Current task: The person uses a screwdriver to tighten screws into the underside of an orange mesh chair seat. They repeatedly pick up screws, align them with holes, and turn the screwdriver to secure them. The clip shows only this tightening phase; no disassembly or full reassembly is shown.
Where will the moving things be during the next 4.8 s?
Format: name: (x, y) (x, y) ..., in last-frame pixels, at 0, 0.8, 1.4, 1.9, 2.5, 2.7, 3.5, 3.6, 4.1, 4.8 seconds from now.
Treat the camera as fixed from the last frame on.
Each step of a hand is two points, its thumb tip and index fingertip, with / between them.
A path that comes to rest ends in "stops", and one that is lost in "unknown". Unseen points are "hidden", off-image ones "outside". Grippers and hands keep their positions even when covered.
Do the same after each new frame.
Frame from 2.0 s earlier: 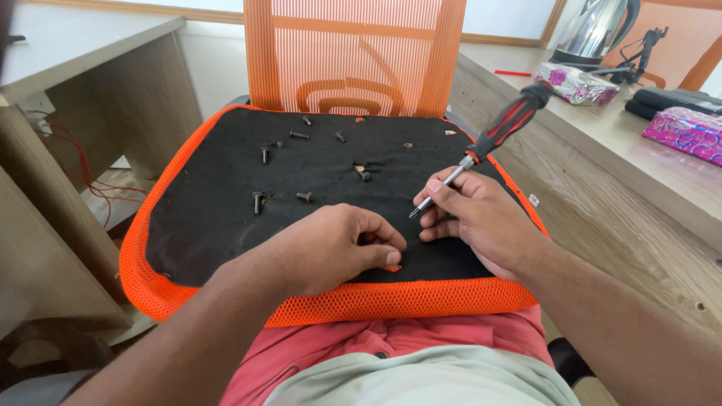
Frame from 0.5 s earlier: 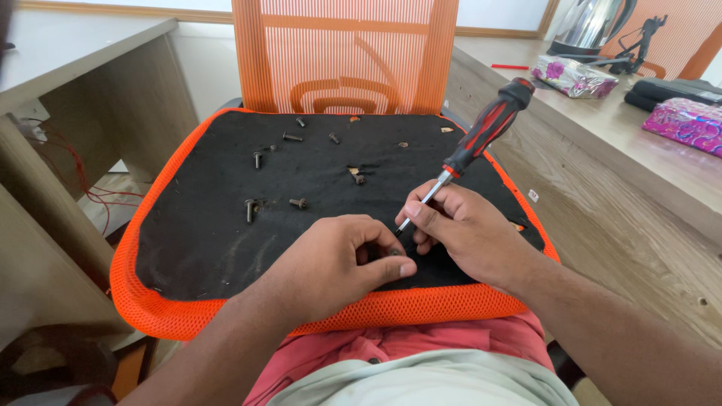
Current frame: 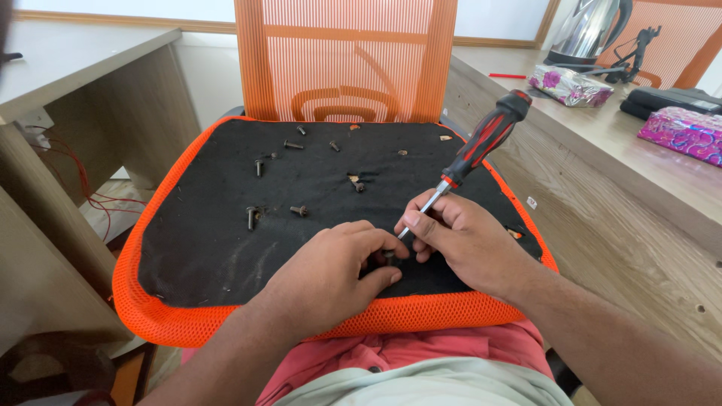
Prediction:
red and black screwdriver: (458, 171) (462, 174) (465, 179) (452, 177) (428, 169) (432, 166) (441, 169) (443, 174) (447, 179) (435, 176)
dark metal screw: (389, 256) (390, 259) (380, 263) (386, 261) (387, 264) (388, 262) (392, 266) stops
left hand: (399, 276)/(403, 258) (405, 279)/(384, 273) (398, 281)/(370, 276) (404, 280)/(373, 276) (403, 286)/(387, 273) (404, 282)/(389, 274) (401, 287)/(384, 277) (403, 285)/(388, 280) (396, 284)/(375, 284) (397, 287)/(379, 277)
right hand: (412, 214)/(407, 227) (420, 224)/(414, 240) (415, 226)/(408, 241) (409, 227)/(403, 244) (393, 233)/(392, 239) (392, 227)/(392, 235) (403, 231)/(401, 238) (401, 232)/(401, 241) (401, 234)/(400, 242) (395, 236)/(396, 241)

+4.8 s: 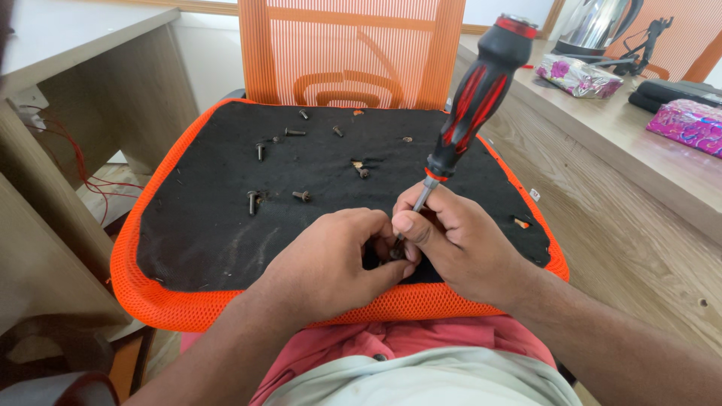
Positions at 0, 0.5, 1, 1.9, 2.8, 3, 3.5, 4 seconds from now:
red and black screwdriver: (443, 159) (441, 157) (457, 156) (437, 140) (407, 141) (409, 133) (392, 134) (398, 134)
left hand: (402, 271)/(384, 261) (394, 258)/(393, 258) (394, 254)/(395, 255) (397, 250)/(385, 247) (401, 238)/(402, 241) (400, 240)/(392, 252) (395, 243)/(394, 254) (391, 236)/(398, 248)
right hand: (401, 219)/(402, 226) (401, 218)/(401, 223) (401, 211)/(404, 220) (394, 201)/(390, 205) (396, 197)/(378, 206) (421, 138)/(387, 136) (385, 143)/(376, 134) (403, 134)/(376, 135)

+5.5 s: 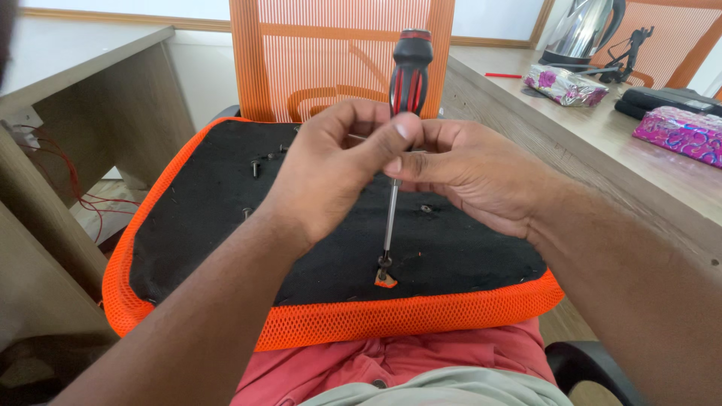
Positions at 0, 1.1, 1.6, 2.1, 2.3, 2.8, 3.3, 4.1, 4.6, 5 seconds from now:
red and black screwdriver: (400, 147) (395, 156) (392, 153) (389, 148) (389, 145) (391, 146) (398, 148) (388, 149) stops
left hand: (401, 127)/(398, 129) (395, 159)/(414, 155) (386, 148)/(407, 169) (377, 150)/(405, 166) (390, 148)/(401, 163) (381, 143)/(403, 164) (381, 152)/(400, 173) (375, 121)/(368, 140) (394, 144)/(392, 163) (389, 136)/(398, 171)
right hand: (395, 160)/(382, 149) (412, 107)/(375, 96) (406, 99)/(367, 96) (406, 104)/(368, 102) (395, 111)/(359, 106) (403, 104)/(374, 114) (402, 122)/(368, 127) (376, 158)/(360, 160) (387, 211)/(374, 218) (386, 216)/(367, 214)

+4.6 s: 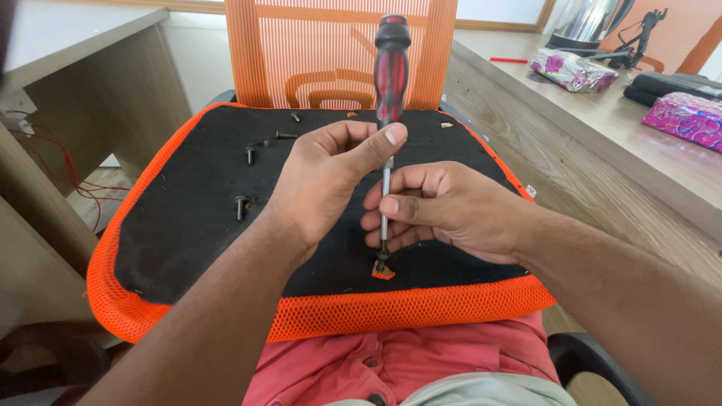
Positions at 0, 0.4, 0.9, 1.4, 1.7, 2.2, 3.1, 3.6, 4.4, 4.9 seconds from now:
red and black screwdriver: (388, 138) (383, 137) (389, 138) (359, 137) (366, 135) (367, 149) (373, 141) (360, 158) (381, 152) (385, 146)
left hand: (395, 128)/(392, 149) (389, 120)/(399, 158) (381, 125)/(413, 150) (386, 132)/(377, 173) (384, 120)/(404, 138) (341, 170)/(347, 174) (380, 229)/(378, 223) (384, 234)/(378, 241) (393, 256)/(379, 259) (394, 257)/(384, 264)
right hand: (387, 201)/(373, 208) (386, 205)/(366, 203) (376, 212)/(366, 204) (369, 200)/(356, 195) (375, 196)/(351, 186) (370, 206)/(367, 197) (373, 184)/(361, 181) (370, 128)/(337, 137) (397, 122)/(363, 122) (407, 120)/(362, 119)

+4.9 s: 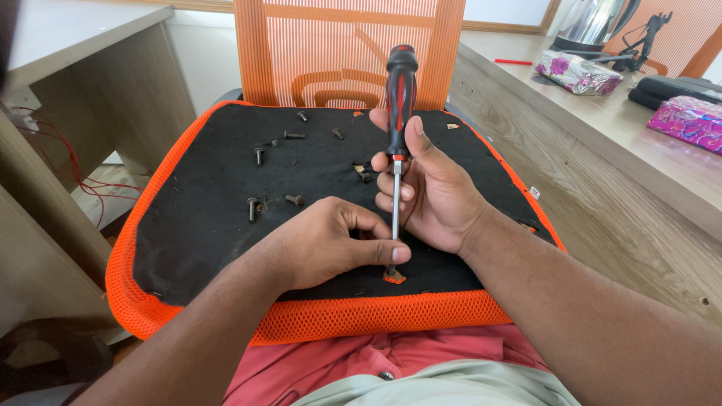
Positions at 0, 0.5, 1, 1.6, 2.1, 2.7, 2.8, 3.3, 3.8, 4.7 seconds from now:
red and black screwdriver: (397, 147) (384, 150) (398, 150) (399, 151) (393, 149) (390, 152) (392, 149) (400, 170) (397, 177) (402, 187)
left hand: (405, 256)/(394, 264) (402, 255)/(395, 263) (400, 255)/(399, 259) (397, 243)/(408, 246) (389, 212)/(403, 228) (401, 122)/(396, 142) (392, 118)/(404, 142) (386, 152)/(401, 171) (401, 261)/(382, 264) (403, 269)/(403, 264)
right hand: (421, 120)/(374, 118) (408, 135)/(370, 152) (420, 131)/(376, 143) (415, 144)/(380, 148) (411, 144)/(379, 147) (424, 120)/(394, 155) (439, 115)/(393, 143) (420, 99)/(377, 109) (393, 139)/(381, 146) (387, 154)/(374, 159)

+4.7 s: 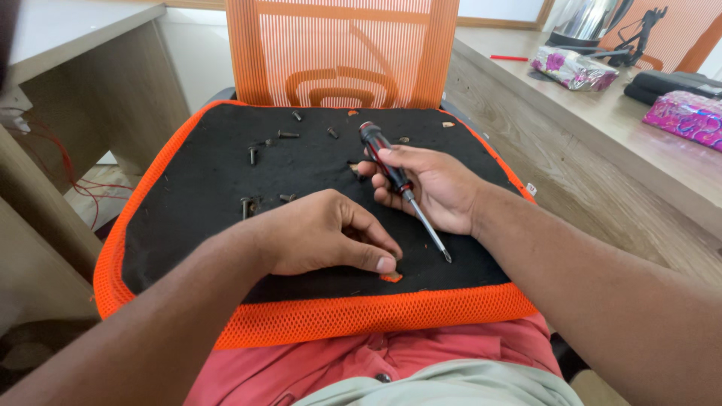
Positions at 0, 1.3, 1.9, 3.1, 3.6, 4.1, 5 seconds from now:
left hand: (403, 268)/(402, 262) (398, 259)/(411, 257) (397, 269)/(405, 263) (389, 266)/(381, 266) (400, 267)/(405, 273) (397, 268)/(408, 269) (390, 267)/(385, 267)

